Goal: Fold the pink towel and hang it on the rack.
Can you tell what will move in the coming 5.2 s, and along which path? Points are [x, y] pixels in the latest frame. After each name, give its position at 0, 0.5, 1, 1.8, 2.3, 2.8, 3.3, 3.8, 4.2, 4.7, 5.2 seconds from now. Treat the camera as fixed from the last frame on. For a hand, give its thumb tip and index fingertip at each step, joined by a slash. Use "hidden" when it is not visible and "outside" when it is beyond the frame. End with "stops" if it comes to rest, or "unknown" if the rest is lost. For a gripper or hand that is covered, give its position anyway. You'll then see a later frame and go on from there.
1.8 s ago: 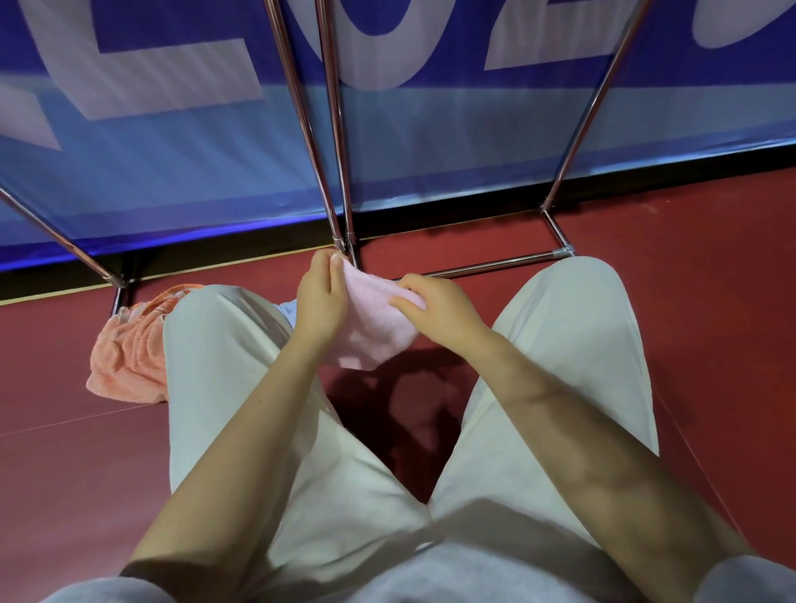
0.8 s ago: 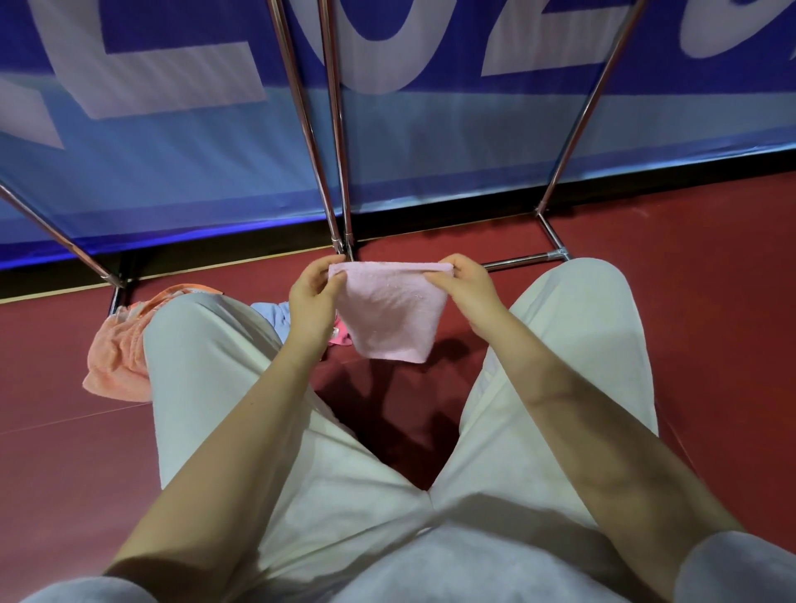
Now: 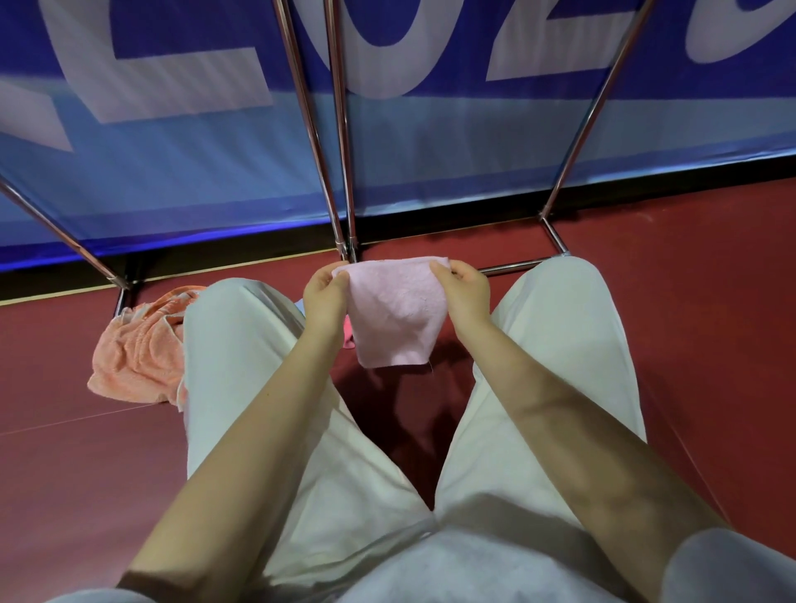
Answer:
pale pink towel with yellow stripe: [394, 311] [405, 332] [397, 307] [425, 325] [394, 296] [353, 155] outside outside outside outside outside
left hand: [342, 276]/[353, 268] [383, 276]/[389, 265] [381, 270]/[387, 257] [405, 272]/[399, 246] [369, 242]/[373, 214] [272, 39]/[263, 5] outside unknown
right hand: [433, 265]/[448, 289] [408, 272]/[409, 283] [405, 271]/[419, 250] [433, 255]/[421, 263] [390, 313]/[390, 314] [373, 146]/[378, 173] outside outside outside outside outside

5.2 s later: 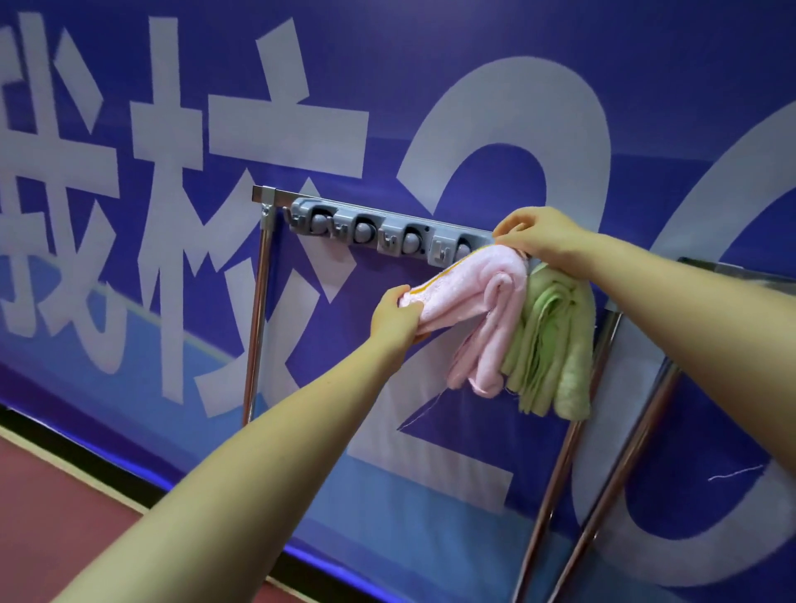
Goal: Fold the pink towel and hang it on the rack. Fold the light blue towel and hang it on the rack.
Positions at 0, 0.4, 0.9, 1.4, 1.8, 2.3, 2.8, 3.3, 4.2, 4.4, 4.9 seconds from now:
pale pink towel with yellow stripe: [483, 298] [487, 318] [490, 326] [487, 315] [489, 298] [488, 319] [478, 318] [482, 375] stops
left hand: [416, 303]/[408, 284] [454, 319]/[441, 306] [455, 352]/[457, 351] [438, 330]/[438, 322] [430, 305]/[422, 296] [474, 339]/[471, 347] [418, 346]/[420, 354] [384, 524]/[405, 544] outside outside outside
right hand: [493, 240]/[491, 240] [495, 245]/[501, 263] [486, 255]/[494, 269] [500, 257]/[503, 262] [506, 240]/[501, 239] [505, 248]/[519, 270] [529, 271]/[513, 264] [444, 536]/[439, 566] outside outside outside

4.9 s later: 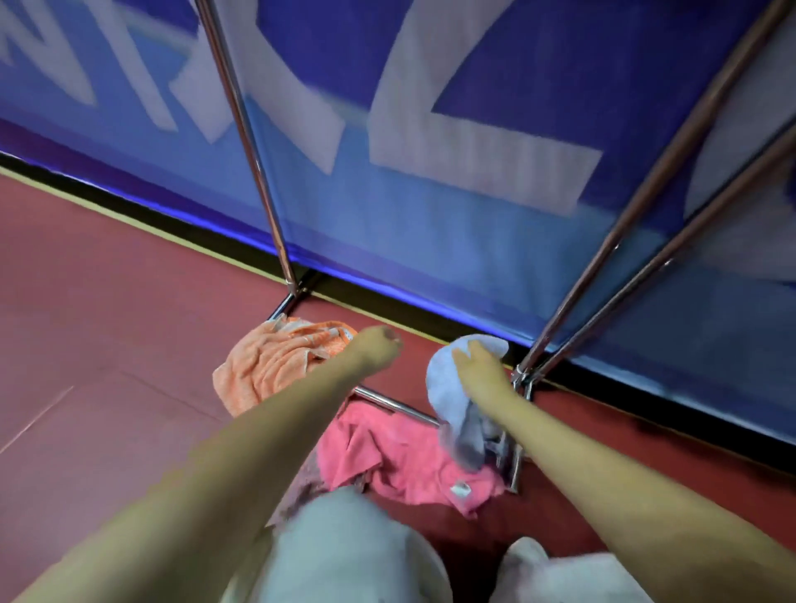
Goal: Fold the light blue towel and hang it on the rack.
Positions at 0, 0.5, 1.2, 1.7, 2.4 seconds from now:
light blue towel: [463, 398] [547, 571] outside outside outside
left hand: [397, 341]/[398, 353] [490, 389]/[518, 426] [533, 462]/[542, 502] [438, 422]/[472, 466] [321, 440]/[357, 434]
right hand: [458, 352]/[459, 356] [555, 433]/[558, 439] [585, 415]/[578, 438] [552, 519]/[586, 571] [652, 529]/[638, 519]

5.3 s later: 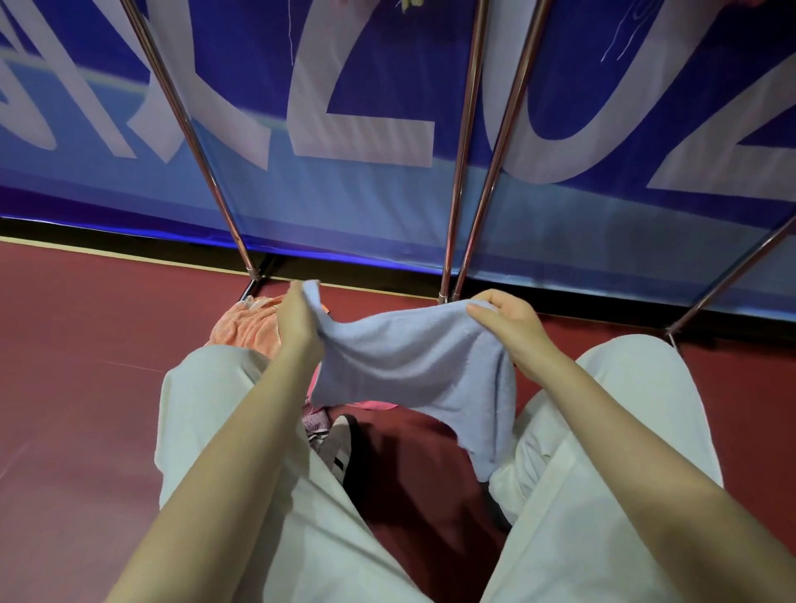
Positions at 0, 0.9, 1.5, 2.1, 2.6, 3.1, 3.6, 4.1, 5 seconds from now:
light blue towel: [420, 364] [416, 371] [380, 373] [405, 386] [427, 403] [404, 367] [392, 360] [401, 373] [410, 386]
left hand: [307, 278]/[315, 293] [398, 311]/[409, 320] [274, 276]/[286, 276] [369, 320]/[366, 329] [422, 325]/[434, 335] [384, 305]/[383, 322] [353, 295]/[351, 315] [362, 311]/[359, 324] [334, 294]/[347, 315]
right hand: [466, 306]/[466, 311] [426, 313]/[427, 315] [428, 348]/[427, 358] [458, 315]/[447, 328] [442, 314]/[433, 320] [436, 336]/[441, 347] [444, 336]/[445, 351] [444, 321]/[430, 317] [427, 315]/[432, 315]

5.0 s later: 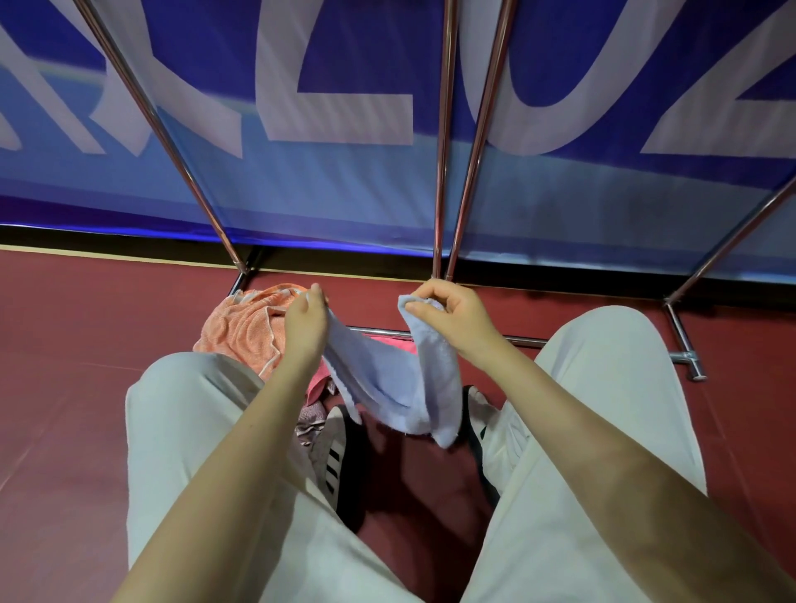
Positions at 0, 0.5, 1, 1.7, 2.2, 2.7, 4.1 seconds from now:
light blue towel: [396, 379] [384, 375] [405, 347] [394, 358] [402, 340] [402, 352] [409, 372]
left hand: [313, 287]/[328, 308] [333, 303]/[334, 311] [369, 304]/[387, 295] [382, 298]/[390, 290] [380, 299]/[383, 284] [385, 293]/[406, 310] [389, 294]/[401, 303]
right hand: [408, 304]/[412, 305] [403, 306]/[406, 315] [416, 300]/[408, 305] [400, 301]/[407, 296] [404, 296]/[409, 302] [401, 301]/[402, 302] [397, 286]/[398, 288]

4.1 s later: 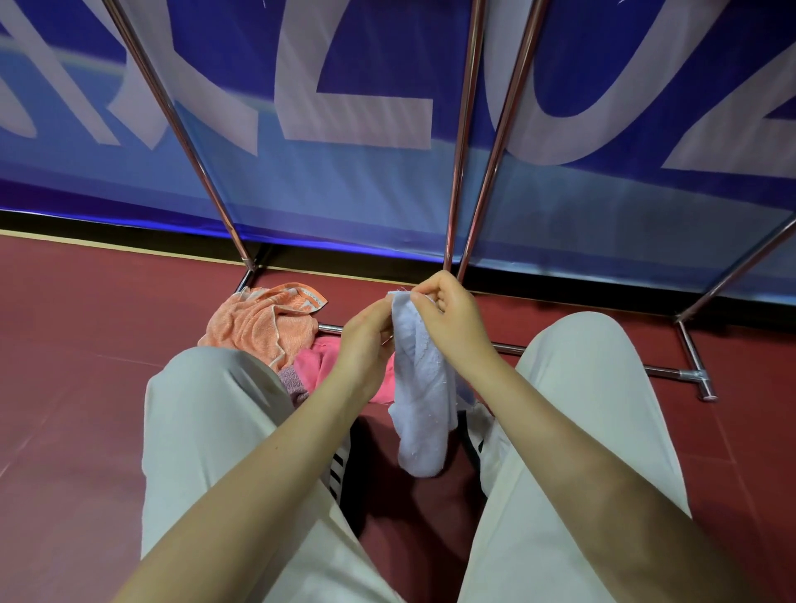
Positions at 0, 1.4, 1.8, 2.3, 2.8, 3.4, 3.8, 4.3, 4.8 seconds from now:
light blue towel: [422, 383] [344, 374] [344, 364] [357, 355] [382, 344] [416, 349] [411, 347] [408, 344] [401, 334]
left hand: [404, 302]/[416, 311] [258, 270]/[271, 273] [266, 274]/[279, 267] [271, 273]/[284, 268] [265, 288]/[275, 285] [285, 301]/[296, 303] [292, 291]/[305, 292] [296, 291]/[306, 291] [290, 280]/[295, 282]
right hand: [413, 294]/[415, 297] [404, 393]/[424, 396] [429, 387]/[433, 353] [453, 358]/[455, 361] [494, 299]/[489, 296] [500, 288]/[503, 287] [508, 289]/[508, 289] [502, 291]/[501, 290] [512, 289]/[509, 290]

